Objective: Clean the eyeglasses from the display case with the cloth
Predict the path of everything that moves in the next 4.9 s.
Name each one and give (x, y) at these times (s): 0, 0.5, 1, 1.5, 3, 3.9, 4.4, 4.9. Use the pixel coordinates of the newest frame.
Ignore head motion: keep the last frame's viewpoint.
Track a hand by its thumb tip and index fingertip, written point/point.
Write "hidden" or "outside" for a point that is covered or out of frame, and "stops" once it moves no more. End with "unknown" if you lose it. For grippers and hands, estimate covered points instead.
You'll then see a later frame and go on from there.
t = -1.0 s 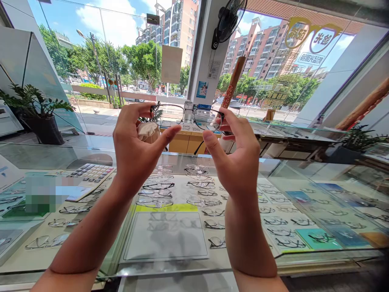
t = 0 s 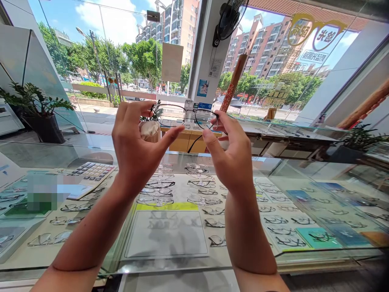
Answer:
black half-rim eyeglasses: (185, 116) (185, 110) (181, 111) (179, 112) (185, 122) (179, 118) (186, 125) (189, 138)
beige cleaning cloth: (150, 131) (148, 129) (150, 130) (149, 133) (153, 139) (158, 137) (159, 137) (162, 142)
left hand: (185, 132)/(159, 105) (180, 129)/(155, 95) (174, 125)/(146, 88) (177, 129)/(140, 92) (181, 137)/(141, 101) (180, 134)/(148, 100) (186, 135)/(163, 99) (189, 149)/(183, 109)
right hand: (204, 132)/(209, 110) (201, 129)/(216, 99) (193, 130)/(216, 97) (193, 129)/(212, 96) (222, 118)/(212, 112) (224, 118)/(214, 115) (213, 122)/(206, 121) (191, 141)/(189, 141)

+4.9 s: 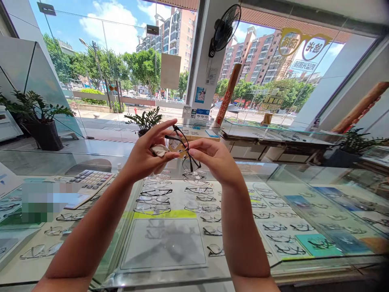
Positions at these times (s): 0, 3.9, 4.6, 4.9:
black round-rim eyeglasses: hidden (206, 188) (195, 133) (194, 130)
beige cleaning cloth: (159, 152) hidden (170, 167) (168, 168)
left hand: (184, 158)/(178, 121) (202, 173)/(200, 174) (194, 138)/(185, 143) (191, 139)/(187, 143)
right hand: (187, 151)/(185, 150) (208, 183)/(212, 184) (190, 143)/(199, 145) (189, 144)/(197, 147)

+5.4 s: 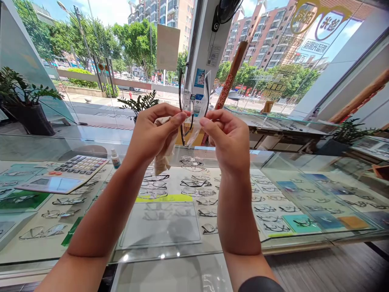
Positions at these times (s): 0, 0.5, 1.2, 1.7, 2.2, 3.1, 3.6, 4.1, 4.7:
black round-rim eyeglasses: (190, 107) (167, 102) (183, 117) (186, 120) (188, 120) (190, 113) (187, 117) (202, 109) (202, 111)
beige cleaning cloth: hidden (170, 151) hidden hidden hidden hidden hidden (161, 155) (156, 172)
left hand: (190, 113)/(183, 118) (166, 97)/(168, 104) (183, 119)/(175, 126) (186, 123)/(174, 129) (176, 130)/(168, 132) (188, 123)/(179, 126) (193, 120)/(180, 127) (170, 117)/(168, 114) (163, 157)/(164, 155)
right hand: (198, 117)/(203, 121) (203, 121)/(207, 122) (191, 123)/(197, 128) (189, 128)/(193, 135) (217, 121)/(224, 136) (173, 141)/(170, 128) (172, 131)/(167, 128) (189, 119)/(183, 116) (192, 121)/(184, 117)

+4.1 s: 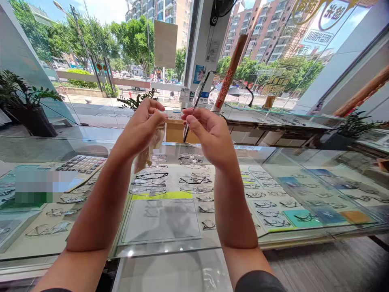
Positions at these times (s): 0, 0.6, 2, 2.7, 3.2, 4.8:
black round-rim eyeglasses: (196, 105) (196, 107) (162, 144) (161, 158) (168, 153) (174, 149)
beige cleaning cloth: (148, 151) (154, 170) (148, 176) stops
small spray bottle: (113, 157) (113, 157) (112, 153) (125, 167) (128, 168) hidden
left hand: (166, 114)/(164, 111) (162, 155)/(163, 153) (135, 150)/(129, 153) (140, 150)/(143, 165) (142, 153)/(143, 167) unknown
right hand: (183, 116)/(178, 113) (186, 117)/(179, 114) (159, 147)/(155, 152) (153, 163)/(152, 171) (160, 155)/(156, 162) (169, 149)/(166, 158)

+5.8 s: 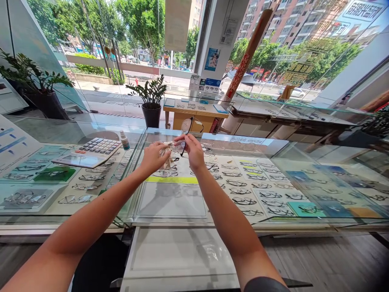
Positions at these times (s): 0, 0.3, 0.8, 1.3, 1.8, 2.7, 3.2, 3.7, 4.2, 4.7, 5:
black round-rim eyeglasses: (188, 135) (187, 135) (185, 136) (182, 136) (189, 135) (183, 136) (183, 136) stops
beige cleaning cloth: (167, 156) (157, 147) (160, 150) (158, 149) (165, 157) (168, 161) (165, 159) (161, 160) (166, 154) (168, 157) (169, 160)
left hand: (171, 151)/(170, 149) (158, 136)/(153, 137) (160, 139)/(157, 134) (160, 139)/(159, 134) (164, 150)/(169, 144) (170, 147)/(169, 151) (167, 139)/(163, 143) (166, 137)/(162, 141) (164, 137)/(156, 139) (169, 142)/(168, 143) (172, 153)/(166, 142)
right hand: (184, 133)/(179, 142) (183, 133)/(177, 141) (185, 133)/(179, 139) (187, 132)/(180, 141) (192, 130)/(185, 136) (186, 132)/(181, 138) (185, 134)/(181, 138) (182, 137)/(177, 140) (178, 136)/(173, 138) (178, 137)/(173, 140) (176, 139)/(172, 143)

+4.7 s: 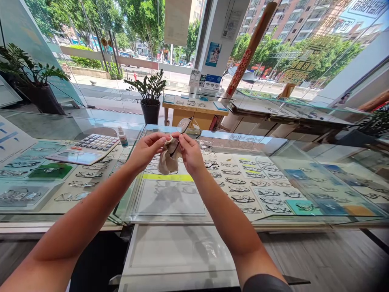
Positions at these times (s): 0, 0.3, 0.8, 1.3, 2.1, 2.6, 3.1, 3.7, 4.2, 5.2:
black round-rim eyeglasses: (184, 135) (181, 136) (182, 136) (182, 136) (180, 136) (179, 136) (177, 135) (178, 134) (174, 134) (176, 137)
left hand: (169, 139)/(168, 141) (172, 151)/(165, 140) (174, 147)/(175, 153) (176, 151)/(177, 155) (176, 156)/(176, 157) (177, 154)/(175, 154) (178, 152)/(173, 151) (176, 147)/(172, 147) (173, 143)/(171, 143) (172, 144)/(170, 153)
right hand: (178, 134)/(173, 137) (176, 136)/(172, 140) (177, 136)/(173, 140) (179, 136)/(173, 141) (177, 138)/(171, 142) (177, 138)/(173, 141) (175, 138)/(169, 141) (174, 140)/(166, 141) (171, 141)/(164, 142) (175, 137)/(171, 142)

